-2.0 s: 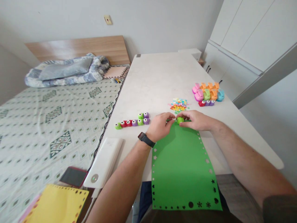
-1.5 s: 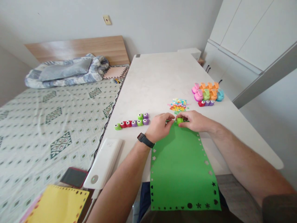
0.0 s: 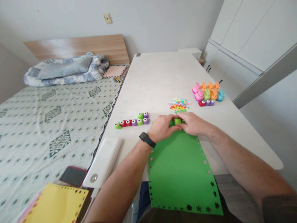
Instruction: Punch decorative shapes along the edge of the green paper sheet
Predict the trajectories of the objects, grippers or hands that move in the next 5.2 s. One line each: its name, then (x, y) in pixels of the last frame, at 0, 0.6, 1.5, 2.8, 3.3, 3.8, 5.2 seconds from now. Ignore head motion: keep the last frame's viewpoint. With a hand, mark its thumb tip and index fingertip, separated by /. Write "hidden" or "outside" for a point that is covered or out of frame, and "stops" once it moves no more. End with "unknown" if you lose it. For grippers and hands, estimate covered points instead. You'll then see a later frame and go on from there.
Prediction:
small green craft punch: (177, 121) (180, 114) (186, 105) hidden hidden hidden (217, 103)
small green craft punch: (140, 116) (140, 116) (140, 116) (140, 116) (140, 116) (140, 116) (172, 106)
left hand: (182, 128)/(177, 121) (177, 126)/(174, 117) (176, 125)/(174, 118) stops
right hand: (177, 126)/(173, 123) (178, 118)/(176, 115) (188, 100)/(185, 107) unknown

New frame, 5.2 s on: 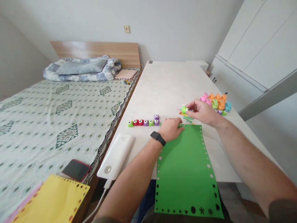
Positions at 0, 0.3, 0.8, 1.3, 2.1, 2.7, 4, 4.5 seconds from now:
small green craft punch: (184, 110) (189, 122) (189, 125) (190, 124) (191, 125) (190, 125) (188, 126) (187, 126)
left hand: (183, 129)/(182, 123) (183, 128)/(183, 124) (184, 127)/(184, 124) (184, 127)/(186, 123) (185, 127)/(186, 123) (185, 127)/(187, 123) (194, 133)/(186, 125) (191, 132)/(187, 126)
right hand: (184, 113)/(186, 108) (190, 125)/(188, 119) (190, 129)/(186, 122) (190, 128)/(185, 120) (190, 129)/(187, 124) (189, 129)/(187, 125) (187, 130)/(184, 125) (187, 129)/(183, 125)

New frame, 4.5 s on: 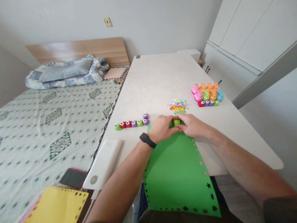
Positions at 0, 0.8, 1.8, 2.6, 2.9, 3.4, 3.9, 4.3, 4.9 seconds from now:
small green craft punch: (177, 123) (179, 116) (181, 111) (185, 108) (187, 106) (186, 107) (228, 93) (223, 102) (221, 103)
left hand: (181, 128)/(176, 123) (177, 127)/(174, 117) (178, 126)/(180, 119) (177, 126)/(176, 120) (177, 126)/(175, 123) stops
right hand: (177, 126)/(173, 123) (177, 120)/(175, 116) (183, 105)/(179, 113) (187, 102)/(184, 109) (189, 102)/(186, 108) (188, 102)/(186, 107) (221, 95)/(229, 91) (221, 104)/(222, 102) (225, 102)/(230, 99)

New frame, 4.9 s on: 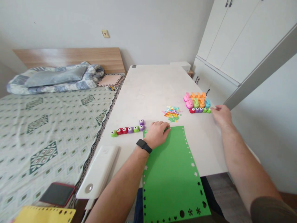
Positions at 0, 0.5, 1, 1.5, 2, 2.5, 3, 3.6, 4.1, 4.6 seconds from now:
small purple craft punch: (142, 123) (142, 123) (142, 123) (142, 123) (142, 123) (142, 123) (142, 123) (140, 120) (172, 118) (175, 123)
right hand: (212, 109)/(216, 106) (210, 110)/(210, 108) (209, 110)/(209, 108) (209, 110)/(209, 108) (208, 111)/(209, 108) (217, 110)/(219, 103) (160, 117)/(159, 112) (142, 121)/(140, 120) (172, 119)/(173, 115) (175, 126)/(175, 122)

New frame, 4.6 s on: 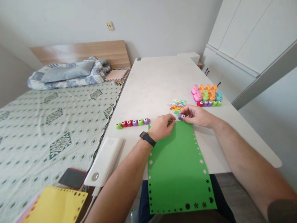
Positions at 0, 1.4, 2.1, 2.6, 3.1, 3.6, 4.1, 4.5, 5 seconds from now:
left hand: (174, 123)/(176, 121) (175, 123)/(176, 122) (174, 121)/(176, 120) (175, 121)/(177, 120) (175, 121)/(177, 120) (175, 122)/(178, 120) (180, 123)/(177, 119) (184, 130)/(180, 120) (183, 128)/(179, 121)
right hand: (182, 119)/(181, 115) (182, 123)/(180, 117) (181, 123)/(178, 117) (181, 124)/(177, 118) (180, 126)/(177, 120) (179, 126)/(177, 121) stops

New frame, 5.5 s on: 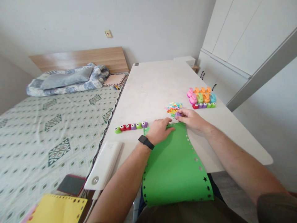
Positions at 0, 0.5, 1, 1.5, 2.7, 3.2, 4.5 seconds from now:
small purple craft punch: (178, 115) (178, 114) (178, 116) (178, 115) (219, 93) (218, 104) (219, 104)
right hand: (175, 118)/(175, 117) (178, 108)/(176, 116) (177, 110)/(175, 118) (178, 110)/(176, 118) (217, 93)/(225, 91) (217, 106)/(219, 103) (219, 106)/(221, 101)

